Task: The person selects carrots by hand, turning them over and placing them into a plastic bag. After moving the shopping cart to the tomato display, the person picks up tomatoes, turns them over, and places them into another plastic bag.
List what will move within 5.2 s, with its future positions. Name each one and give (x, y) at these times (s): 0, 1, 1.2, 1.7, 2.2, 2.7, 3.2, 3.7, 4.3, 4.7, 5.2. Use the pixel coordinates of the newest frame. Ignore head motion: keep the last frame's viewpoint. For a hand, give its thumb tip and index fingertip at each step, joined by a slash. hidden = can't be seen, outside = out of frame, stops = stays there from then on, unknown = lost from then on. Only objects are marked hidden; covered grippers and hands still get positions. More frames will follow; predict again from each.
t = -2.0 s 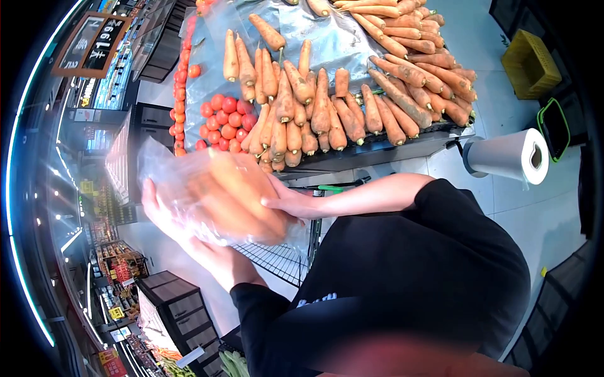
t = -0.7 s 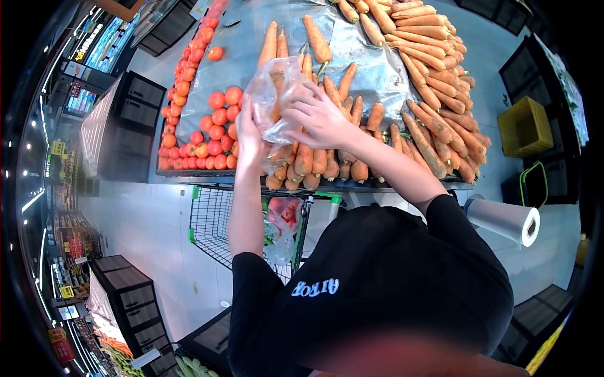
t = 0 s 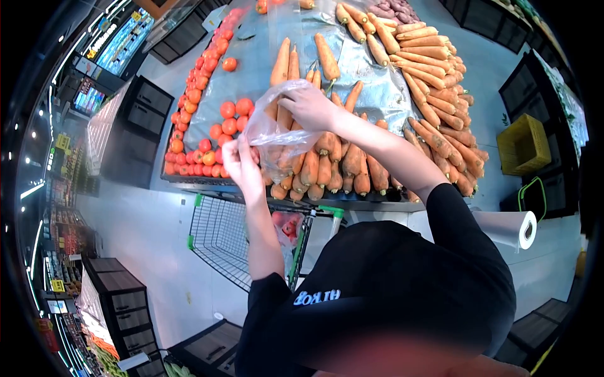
clear plastic bag of carrots: (281, 127) (296, 126) stops
large dirt-marked carrot: hidden hidden (325, 86) (398, 169) (387, 187) (367, 191) (370, 187) (400, 178) (405, 155) (407, 157) (409, 158)
smooth bright orange carrot: hidden hidden hidden hidden hidden hidden hidden hidden hidden (318, 123) (325, 140)
left hand: (241, 137)/(245, 145) (335, 164)/(328, 152) (335, 161)/(326, 148) (364, 180)/(357, 162) (361, 193)/(355, 174) (346, 198)/(338, 182) (356, 189)/(345, 174) (365, 195)/(355, 176) (355, 204)/(354, 196) (341, 209)/(341, 211) (339, 209)/(338, 212)
right hand: (291, 115)/(286, 107) (320, 108)/(302, 94) (339, 100)/(323, 77) (425, 181)/(430, 158) (420, 198)/(424, 169) (410, 169)/(399, 177) (422, 156)/(397, 184) (425, 175)/(421, 171) (399, 158)/(405, 146) (325, 125)/(325, 123) (343, 143)/(334, 122)

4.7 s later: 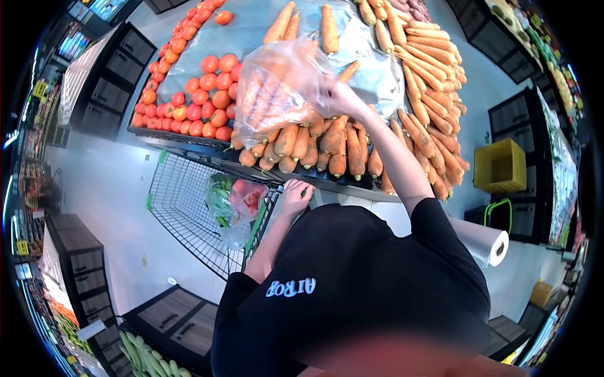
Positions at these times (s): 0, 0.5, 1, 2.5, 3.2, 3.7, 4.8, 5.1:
clear plastic bag of carrots: (281, 87) (281, 87) (281, 87) (281, 87) (281, 87) (281, 87) (295, 91) (285, 89)
smooth bright orange carrot: (307, 92) (317, 111) (384, 161) (361, 171) (365, 175) (374, 181) (408, 143) (408, 143)
left hand: (312, 187)/(311, 189) (309, 187)/(308, 189) (310, 174)/(314, 176) (365, 166)/(347, 140) (375, 181)/(358, 152) (350, 181)/(348, 158) (350, 103)/(351, 93) (299, 78)/(294, 65)
right hand: (314, 97)/(313, 94) (330, 119)/(325, 94) (390, 172)/(406, 152) (419, 153)/(385, 173) (414, 155)/(381, 176) (402, 188)/(392, 173) (396, 168)/(404, 156) (397, 168)/(405, 157)

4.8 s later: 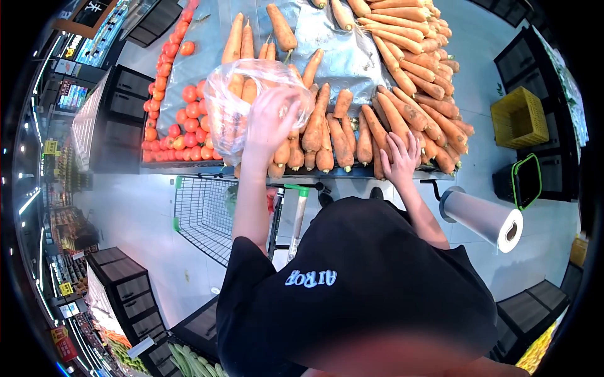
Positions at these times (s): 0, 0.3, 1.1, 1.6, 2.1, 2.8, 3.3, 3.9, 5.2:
clear plastic bag of carrots: (255, 104) (254, 101) (233, 106) (244, 102) (250, 114) (250, 114) (250, 114) (250, 114) (247, 110)
long blemished carrot: hidden hidden hidden (236, 92) (360, 162) (387, 149) (391, 151) (365, 159) (359, 122)
left hand: (296, 105)/(294, 94) (252, 92)/(244, 82) (231, 84)/(218, 78) (244, 104)/(229, 85) (348, 173)/(363, 151) (331, 149)/(337, 138) (337, 157)/(341, 144) (320, 147)/(327, 139) (256, 109)/(242, 96)
right hand: (384, 151)/(389, 136) (385, 151)/(390, 137) (387, 153)/(392, 140) (386, 153)/(393, 142) (363, 172)/(364, 145) (413, 164)/(416, 139) (416, 166)/(419, 136) (406, 131)/(392, 164) (360, 168)/(358, 136)

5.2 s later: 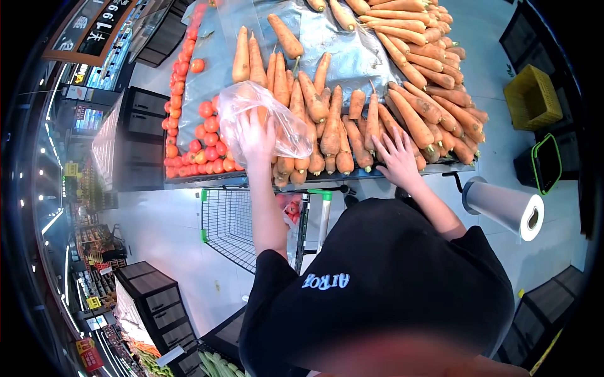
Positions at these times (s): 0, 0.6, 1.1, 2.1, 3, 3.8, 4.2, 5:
long thick carrot: hidden (245, 134) (242, 131) (240, 122) (368, 186) (343, 153) (342, 153) (364, 171)
left hand: (271, 119)/(255, 108) (248, 142)/(237, 154) (240, 137)/(235, 152) (241, 133)/(228, 134) (315, 178)/(331, 180) (278, 165)/(302, 158) (279, 165)/(304, 159) (323, 167)/(332, 167)

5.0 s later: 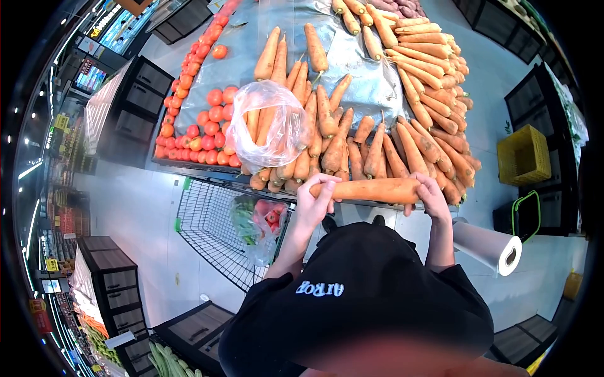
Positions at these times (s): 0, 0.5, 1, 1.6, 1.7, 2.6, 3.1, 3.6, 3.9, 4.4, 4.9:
long thick carrot: (368, 190) (361, 191) (386, 149) stops
blunt-tipped carrot: hidden hidden hidden hidden hidden hidden hidden (249, 117) (349, 177) (358, 178) (352, 173)
left hand: (331, 179)/(338, 181) (330, 172)/(322, 177) (312, 170)/(310, 166) (264, 128)/(260, 124) (268, 129)/(258, 122) (283, 118)/(262, 102) (283, 114)/(264, 97) (264, 121)/(235, 111) (348, 185)/(340, 160) (337, 189)/(326, 170) (330, 173)/(303, 144)
right hand: (416, 183)/(401, 184) (391, 197)/(380, 186) (381, 181)/(389, 158) (379, 178)/(388, 157) (379, 178)/(388, 158) (379, 178)/(389, 158) (380, 178)/(388, 158) (380, 179)/(389, 158) (381, 185)/(388, 160) (382, 181)/(383, 167) (376, 193)/(378, 166)

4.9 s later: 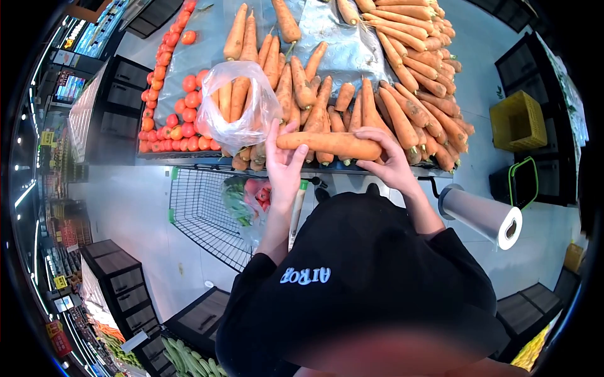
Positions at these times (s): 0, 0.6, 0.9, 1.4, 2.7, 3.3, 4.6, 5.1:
clear plastic bag of carrots: (237, 105) (237, 105) (237, 105) (237, 101) (234, 106) (226, 107) stops
blunt-tipped carrot: (329, 144) (336, 154) (375, 123) (383, 106) stops
slender orange carrot: hidden hidden hidden hidden hidden (223, 111) (365, 140) (352, 140)
left hand: (306, 146)/(275, 119) (315, 150)/(299, 127) (310, 149)/(310, 139) (249, 110)/(248, 109) (216, 111)/(206, 115) (223, 80)/(216, 82) (351, 155)/(337, 122) (318, 145)/(308, 130)
right hand: (359, 164)/(358, 134) (374, 138)/(357, 163) (387, 138)/(393, 122) (378, 136)/(384, 120) (380, 137)/(385, 120) (381, 137)/(385, 120) (376, 144)/(379, 124) (386, 153)/(381, 130)

